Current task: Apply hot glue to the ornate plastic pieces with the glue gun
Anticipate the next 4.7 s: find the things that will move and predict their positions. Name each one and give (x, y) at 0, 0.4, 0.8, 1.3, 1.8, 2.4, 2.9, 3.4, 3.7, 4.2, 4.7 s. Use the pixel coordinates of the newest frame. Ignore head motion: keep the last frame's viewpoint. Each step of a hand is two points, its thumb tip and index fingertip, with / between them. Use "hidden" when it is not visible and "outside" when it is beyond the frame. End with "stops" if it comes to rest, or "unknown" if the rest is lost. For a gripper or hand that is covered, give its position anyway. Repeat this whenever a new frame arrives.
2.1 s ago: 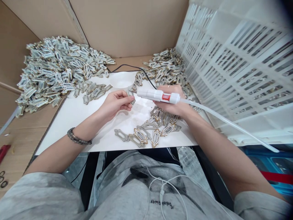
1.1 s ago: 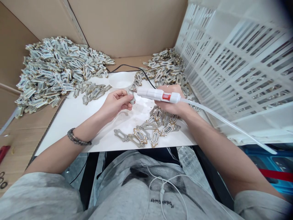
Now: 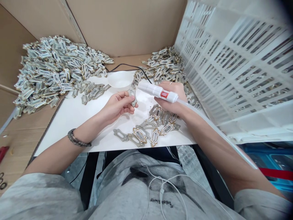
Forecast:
ornate plastic piece: (133, 96) (131, 92) (130, 95) (129, 93) (132, 95) (132, 95) (132, 95) (134, 97) (125, 101) (108, 97) (104, 96)
left hand: (137, 98)/(131, 100) (135, 98)/(130, 98) (132, 95)/(129, 96) (131, 91)/(129, 93) (134, 93)/(132, 93) (134, 94)/(132, 93) (134, 93)/(132, 95) (136, 97)/(134, 97) (128, 101)/(125, 100) (109, 86)/(107, 89) (103, 99)/(108, 99)

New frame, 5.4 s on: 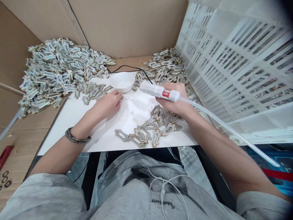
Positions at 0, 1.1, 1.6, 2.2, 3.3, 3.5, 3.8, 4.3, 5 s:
ornate plastic piece: (122, 135) (122, 135) (122, 135) (122, 135) (123, 130) (124, 129) (129, 120) (133, 115) (133, 115)
left hand: (118, 101)/(122, 100) (133, 111)/(136, 105) (138, 111)/(144, 108) (136, 106)/(137, 108) (125, 131)/(122, 129) (124, 130)/(121, 129) (127, 120)/(123, 121) (128, 105)/(129, 106) (125, 105)/(125, 104)

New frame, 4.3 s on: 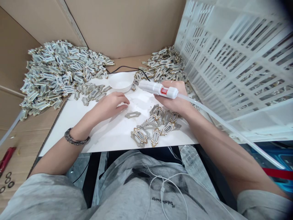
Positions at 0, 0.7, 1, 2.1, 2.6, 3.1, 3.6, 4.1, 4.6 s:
left hand: (128, 106)/(129, 106) (124, 105)/(125, 105) (126, 107)/(124, 107) (137, 113)/(134, 115) (129, 103)/(129, 105) (127, 104)/(126, 107) (118, 88)/(119, 91) (55, 109)/(48, 115) outside

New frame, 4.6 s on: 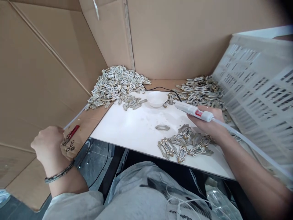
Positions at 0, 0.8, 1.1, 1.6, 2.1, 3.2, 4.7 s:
white hot glue gun: (193, 111) (192, 108) (191, 109) (193, 108) (199, 109) (190, 116) (194, 112)
ornate plastic piece: (163, 128) (163, 128) (163, 128) (162, 125) (162, 108) (163, 111) (163, 110)
left hand: (66, 130)/(62, 132) (150, 121)/(153, 117) (166, 126)/(163, 122) (165, 130)/(164, 128) (165, 112)/(162, 111) (166, 115)/(164, 113) (168, 115)/(164, 115)
right hand: (189, 115)/(198, 119) (191, 113)/(198, 116) (189, 114)/(196, 117) (190, 113)/(200, 116) (190, 113)/(201, 117) (186, 120)/(194, 121) (190, 115)/(198, 118)

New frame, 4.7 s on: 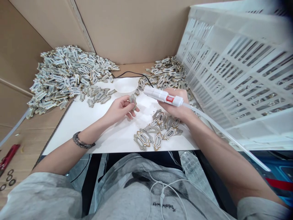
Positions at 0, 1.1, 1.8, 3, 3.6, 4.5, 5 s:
ornate plastic piece: (133, 101) (134, 100) (135, 101) (111, 90) (82, 101) (85, 99) (85, 99)
ornate plastic piece: (143, 139) (143, 139) (143, 139) (143, 139) (143, 139) (143, 133) (144, 131)
left hand: (139, 105)/(136, 106) (135, 100)/(134, 98) (136, 102)/(135, 98) (114, 91)/(112, 89) (85, 98)/(86, 96) (151, 140)/(153, 135) (145, 135)/(152, 132)
right hand: (160, 101)/(167, 103) (157, 106)/(163, 107) (158, 106)/(164, 107) (160, 102)/(168, 103) stops

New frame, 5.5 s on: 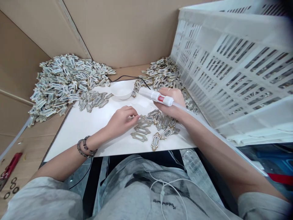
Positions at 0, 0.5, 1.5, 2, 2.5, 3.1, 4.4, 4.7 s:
ornate plastic piece: (139, 137) (139, 137) (137, 131) (137, 129) (136, 128) stops
ornate plastic piece: (142, 130) (142, 130) hidden hidden (138, 124) (138, 121) stops
left hand: (138, 116)/(138, 120) (140, 119)/(140, 116) (145, 134)/(141, 129) (151, 137)/(154, 122) (143, 132)/(144, 125) (117, 119)/(118, 109) (127, 108)/(123, 112) (132, 110)/(131, 112)

